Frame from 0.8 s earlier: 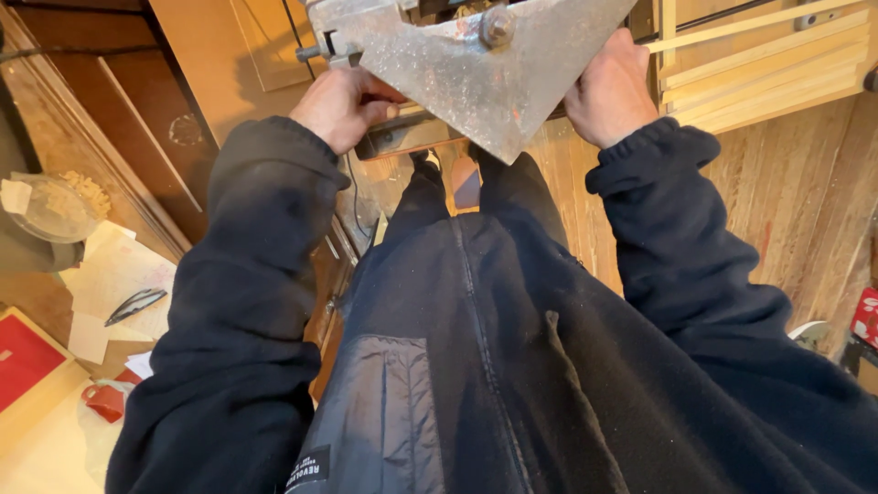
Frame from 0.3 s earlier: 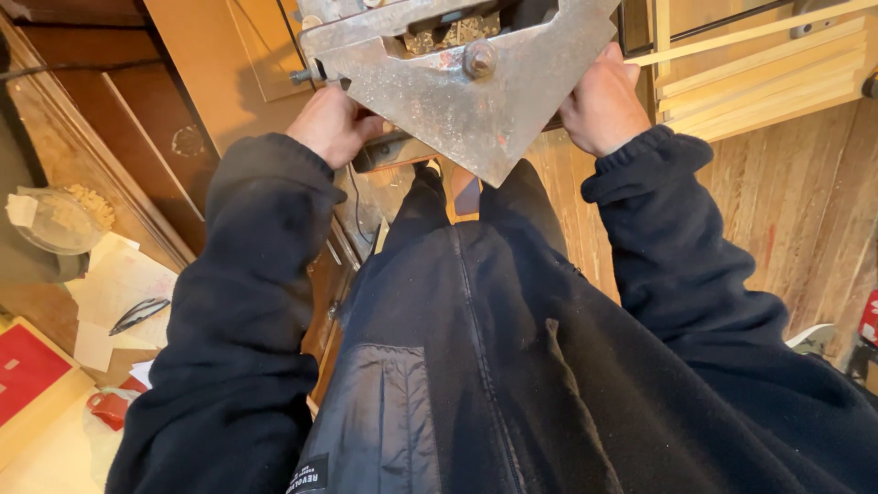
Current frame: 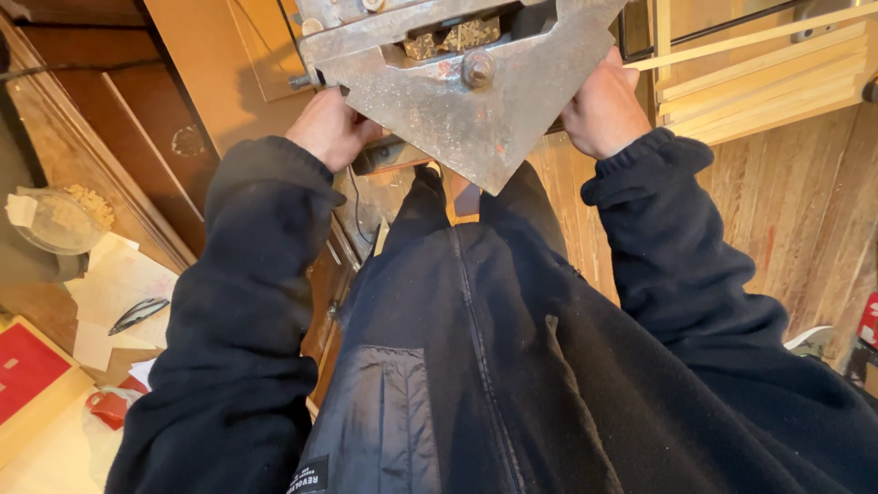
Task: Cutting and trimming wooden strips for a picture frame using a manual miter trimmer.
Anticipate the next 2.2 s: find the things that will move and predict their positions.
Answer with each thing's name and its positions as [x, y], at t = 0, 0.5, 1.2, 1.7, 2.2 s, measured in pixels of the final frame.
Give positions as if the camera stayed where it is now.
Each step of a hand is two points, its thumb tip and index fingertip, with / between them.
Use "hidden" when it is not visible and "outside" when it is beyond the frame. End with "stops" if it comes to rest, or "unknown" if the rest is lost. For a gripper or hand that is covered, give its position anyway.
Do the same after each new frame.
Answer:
long thin pale wooden strip: [645, 65] [644, 64] [628, 72] [412, 126] [380, 132]
right hand: [561, 95]/[546, 64] [558, 94]/[546, 65] [524, 107]/[526, 77] [544, 103]/[548, 90] [523, 107]/[536, 82]

